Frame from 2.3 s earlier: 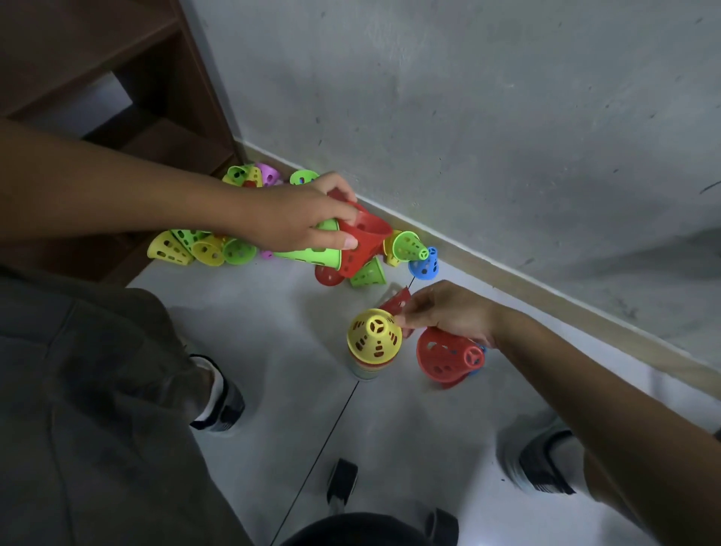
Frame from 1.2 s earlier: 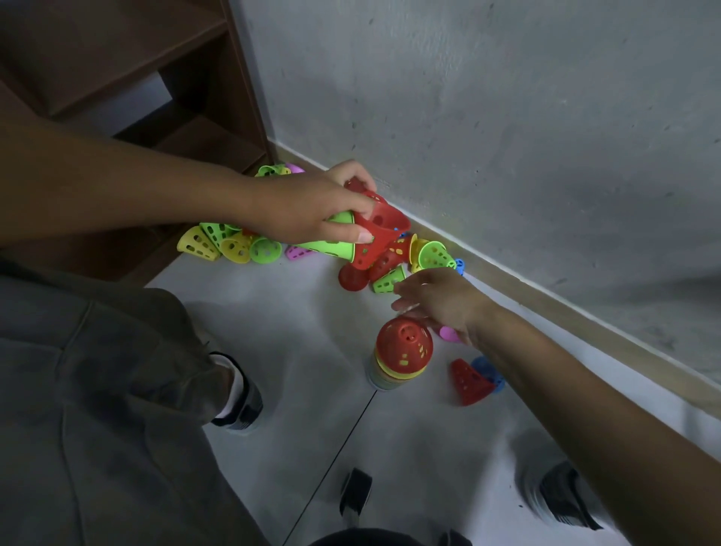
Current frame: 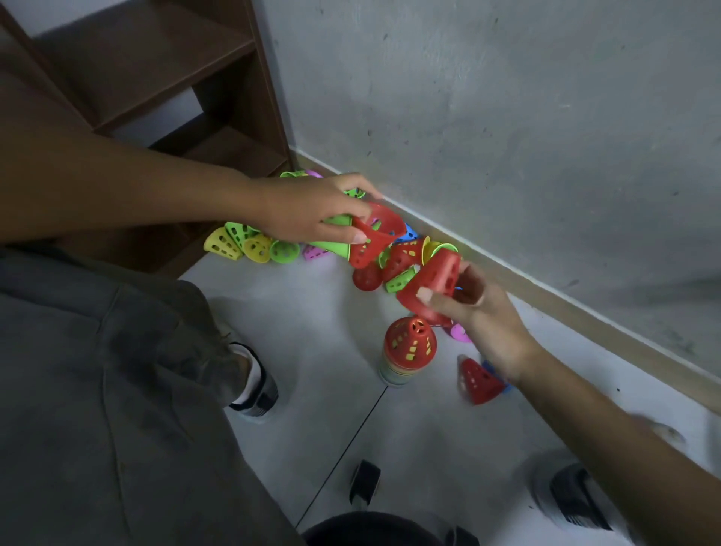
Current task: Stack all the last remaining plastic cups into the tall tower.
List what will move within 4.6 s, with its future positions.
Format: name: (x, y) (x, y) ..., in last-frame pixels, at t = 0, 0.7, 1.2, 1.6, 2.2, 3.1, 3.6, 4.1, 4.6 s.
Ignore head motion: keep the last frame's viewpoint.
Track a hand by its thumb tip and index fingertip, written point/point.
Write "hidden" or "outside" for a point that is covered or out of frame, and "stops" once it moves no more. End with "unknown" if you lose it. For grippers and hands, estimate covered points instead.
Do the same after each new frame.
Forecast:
red perforated cup: (431, 287) (414, 346) (414, 346) (414, 346) hidden hidden hidden hidden hidden
red perforated cup: (375, 234) (434, 263) (471, 244) (494, 247) (489, 265) (408, 351) stops
green perforated cup: (335, 239) (382, 274) (385, 290) (403, 313) (415, 345) hidden hidden hidden hidden
green perforated cup: (444, 250) (444, 250) (444, 250) (444, 250) (444, 250) (444, 250) (444, 250) (446, 251) (461, 252)
left hand: (365, 238)/(356, 240) (432, 245)/(404, 255) (446, 283)/(439, 232) (448, 315)/(430, 278) (424, 320)/(418, 307) (385, 270)/(381, 263) (406, 282)/(413, 261) (406, 293)/(405, 280) (408, 289)/(396, 274)
right hand: (421, 295)/(429, 275) (442, 282)/(433, 272) (494, 251)/(461, 256) (519, 251)/(485, 261) (512, 259)/(498, 271) (436, 281)/(434, 287) (453, 266)/(466, 249) (446, 266)/(450, 248) (467, 266)/(471, 250)

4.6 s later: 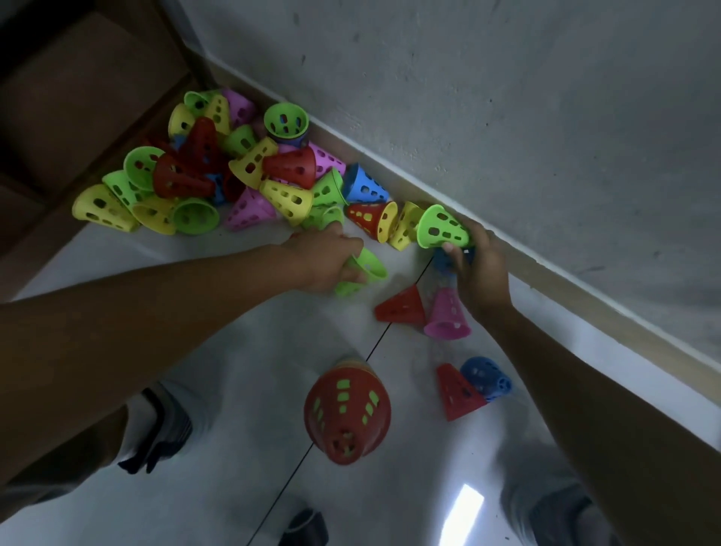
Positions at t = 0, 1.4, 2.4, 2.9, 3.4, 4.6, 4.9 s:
green perforated cup: (440, 227) (317, 495) (291, 505) hidden hidden hidden hidden
blue perforated cup: (451, 259) hidden outside (289, 536) (289, 536) hidden hidden
green perforated cup: (360, 271) (192, 329) (182, 344) (270, 286) (397, 289) (339, 430) hidden
red perforated cup: hidden (173, 263) (121, 309) (201, 284) (318, 314) (292, 445) (345, 467)
left hand: (365, 279)/(352, 252) (194, 357)/(186, 281) (190, 370)/(186, 290) (277, 212)/(283, 234) (381, 148)/(373, 159) outside/(324, 377) outside/(368, 415)
right hand: (449, 242)/(457, 218) (350, 475)/(335, 385) (347, 470)/(290, 422) (225, 466)/(312, 334) (367, 269)/(397, 255) (348, 479)/(361, 345) (484, 430)/(486, 342)

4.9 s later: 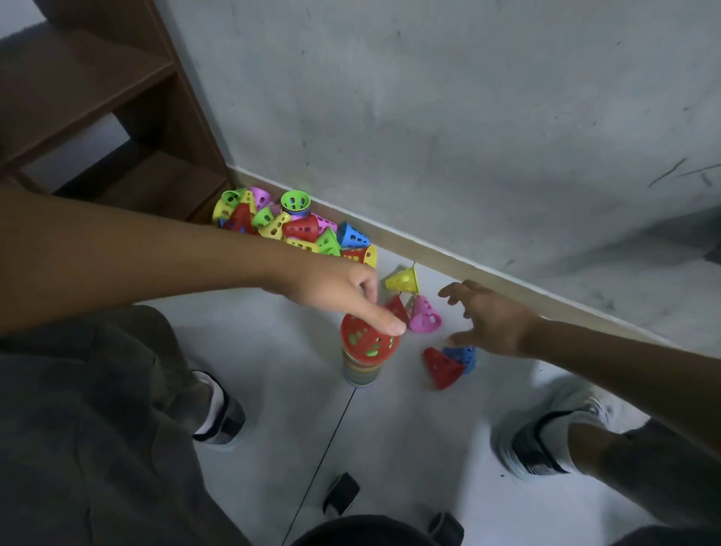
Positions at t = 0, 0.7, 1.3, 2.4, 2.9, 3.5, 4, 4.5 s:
red perforated cup: (395, 308) (395, 308) (399, 306) (374, 277) (372, 256) (369, 299) (368, 335) (368, 335)
red perforated cup: (442, 368) (442, 368) (440, 359) (447, 337) (446, 251) (440, 243) (415, 251) (388, 257)
blue perforated cup: (461, 357) (461, 357) (457, 350) (462, 329) (442, 279) (463, 270) (412, 261) (357, 252)
left hand: (402, 323)/(377, 307) (414, 292)/(396, 301) (400, 317)/(400, 299) (372, 293)/(373, 262) (352, 260)/(345, 254) (354, 297)/(334, 283) (410, 259)/(384, 266) (398, 207)/(410, 249)
right hand: (447, 342)/(439, 294) (451, 359)/(457, 335) (428, 374)/(444, 362) (437, 343)/(448, 337) (445, 246)/(441, 255) (445, 233)/(433, 241) (412, 252)/(406, 255) (394, 255)/(377, 258)

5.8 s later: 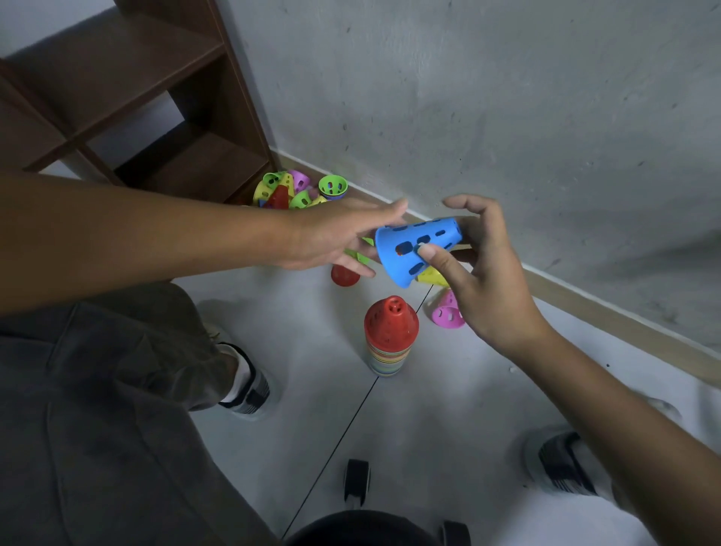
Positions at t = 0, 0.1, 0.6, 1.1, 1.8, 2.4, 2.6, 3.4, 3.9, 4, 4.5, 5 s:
blue perforated cup: (415, 249) (409, 254) (390, 321) (391, 324) (391, 324) (391, 324) (391, 324) hidden hidden hidden hidden hidden
red perforated cup: (345, 274) (345, 274) (345, 274) (345, 274) (348, 271) (356, 261) (363, 241) (395, 324) (391, 332) (391, 332) (391, 332) hidden
pink perforated cup: (447, 311) (447, 311) (447, 311) (447, 311) (441, 301) (444, 301) (444, 300) (457, 279) (435, 253) (431, 251) (397, 296) (394, 323)
yellow perforated cup: (433, 276) (433, 276) (433, 276) (433, 276) (433, 276) (451, 262) (453, 258) (478, 218) (449, 188) (443, 185) (449, 207) (434, 212)
left hand: (405, 206)/(414, 233) (401, 219)/(408, 238) (350, 254)/(349, 256) (360, 255)/(361, 256) (346, 280)/(344, 262) (358, 267)/(355, 255) (376, 246)/(371, 237) (398, 330)/(407, 299) (423, 224)/(429, 242) (419, 221)/(428, 234) (411, 290)/(406, 268) (400, 315)/(403, 280)
right hand: (423, 247)/(445, 209) (416, 253)/(441, 211) (380, 335)/(379, 272) (432, 276)/(433, 267) (426, 305)/(436, 274) (430, 295)/(445, 271) (435, 286)/(447, 269) (464, 251)/(472, 231) (454, 229)/(451, 207) (453, 230)/(446, 205) (461, 232)/(454, 217) (458, 233)/(447, 224)

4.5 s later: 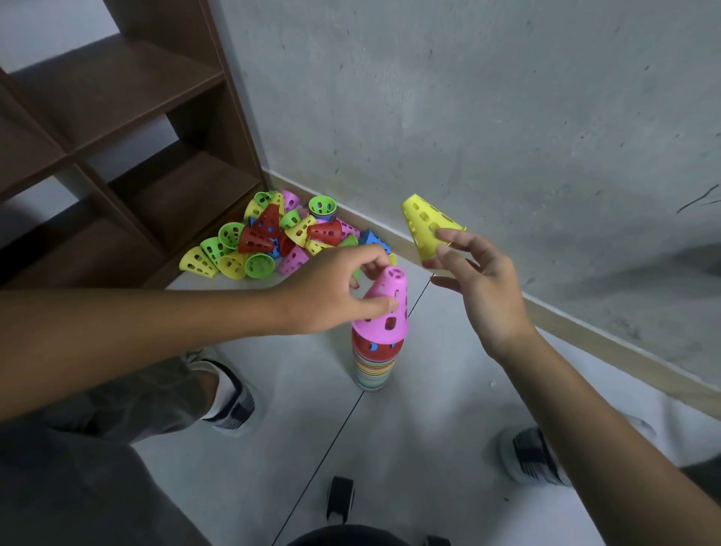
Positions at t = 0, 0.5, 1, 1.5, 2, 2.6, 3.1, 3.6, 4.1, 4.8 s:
pink perforated cup: (383, 306) (380, 332) (377, 332) hidden hidden hidden hidden hidden hidden hidden
yellow perforated cup: (430, 227) (417, 232) (388, 235) (377, 330) (378, 338) stops
green perforated cup: (348, 264) (348, 264) (348, 264) (348, 264) (348, 264) (348, 264) (348, 264) (348, 282) (334, 286) (351, 238)
green perforated cup: (349, 246) (349, 246) (349, 246) (349, 246) (349, 246) (349, 246) (349, 246) (348, 259) (336, 267) (342, 257)
blue perforated cup: (373, 241) (373, 241) (373, 241) (373, 241) (373, 241) (373, 241) (371, 238) (377, 252) (399, 258) (422, 233)
nested red and yellow cups: (379, 266) (379, 266) (379, 266) (379, 266) (379, 266) (379, 266) (369, 261) (375, 274) (396, 284) (423, 268)
yellow perforated cup: (323, 251) (323, 251) (323, 251) (323, 251) (323, 251) (323, 251) (322, 267) (321, 283) (320, 299) (285, 298)
pink perforated cup: (293, 261) (293, 261) (293, 261) (293, 261) (293, 261) (293, 261) (293, 261) (292, 268) (272, 295) (272, 295)
left hand: (396, 301)/(391, 282) (386, 326)/(388, 294) (386, 237)/(391, 232) (380, 340)/(388, 306) (343, 310)/(352, 281) (336, 268)/(341, 242) (354, 269)/(359, 237) (349, 275)/(345, 265) (330, 273)/(336, 263) (345, 232)/(320, 249)
right hand: (441, 249)/(435, 236) (439, 251)/(428, 242) (421, 251)/(408, 257) (441, 254)/(436, 260) (409, 268)/(408, 268) (379, 265)/(384, 237) (370, 264)/(363, 234) (388, 276)/(379, 259) (395, 275)/(402, 259) (425, 246)/(428, 241)

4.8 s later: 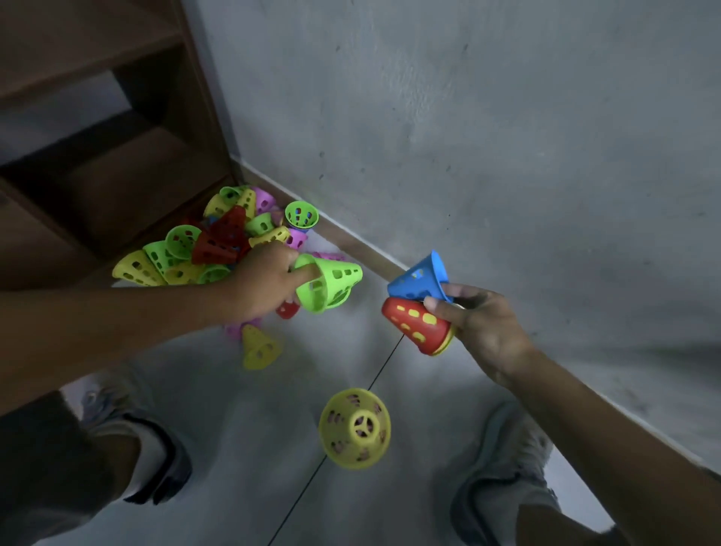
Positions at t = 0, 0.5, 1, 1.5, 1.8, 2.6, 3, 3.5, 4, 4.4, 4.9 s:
green perforated cup: (332, 278) (356, 297) (382, 368) (367, 433) (357, 471) outside stops
green perforated cup: (319, 295) (345, 331) (349, 353) (361, 385) (368, 405) (389, 438) (401, 542) outside outside outside outside
blue perforated cup: (421, 280) (459, 314) (469, 330) (457, 348) (441, 386) (454, 364) (455, 371) (428, 418) (433, 461) (432, 427) (406, 414)
nested red and yellow cups: (419, 324) (455, 380) (464, 409) (459, 428) (458, 458) (464, 440) (463, 448) (454, 488) (473, 523) (469, 490) (456, 503)
left hand: (325, 270)/(290, 287) (330, 279)/(303, 325) (365, 368)/(345, 349) (364, 430)/(361, 353) (359, 469)/(357, 345) (377, 426)/(380, 308) (376, 488)/(401, 387) (326, 537)/(371, 431) outside/(355, 484) (329, 472)/(343, 421) (407, 465)/(402, 377)
right hand: (425, 303)/(428, 291) (482, 355)/(466, 327) (480, 379)/(482, 338) (457, 401)/(461, 353) (450, 439)/(450, 389) (463, 407)/(474, 377) (462, 412)/(471, 379) (459, 476)/(442, 417) (468, 516)/(440, 455) (459, 465)/(441, 432) (460, 504)/(437, 411)

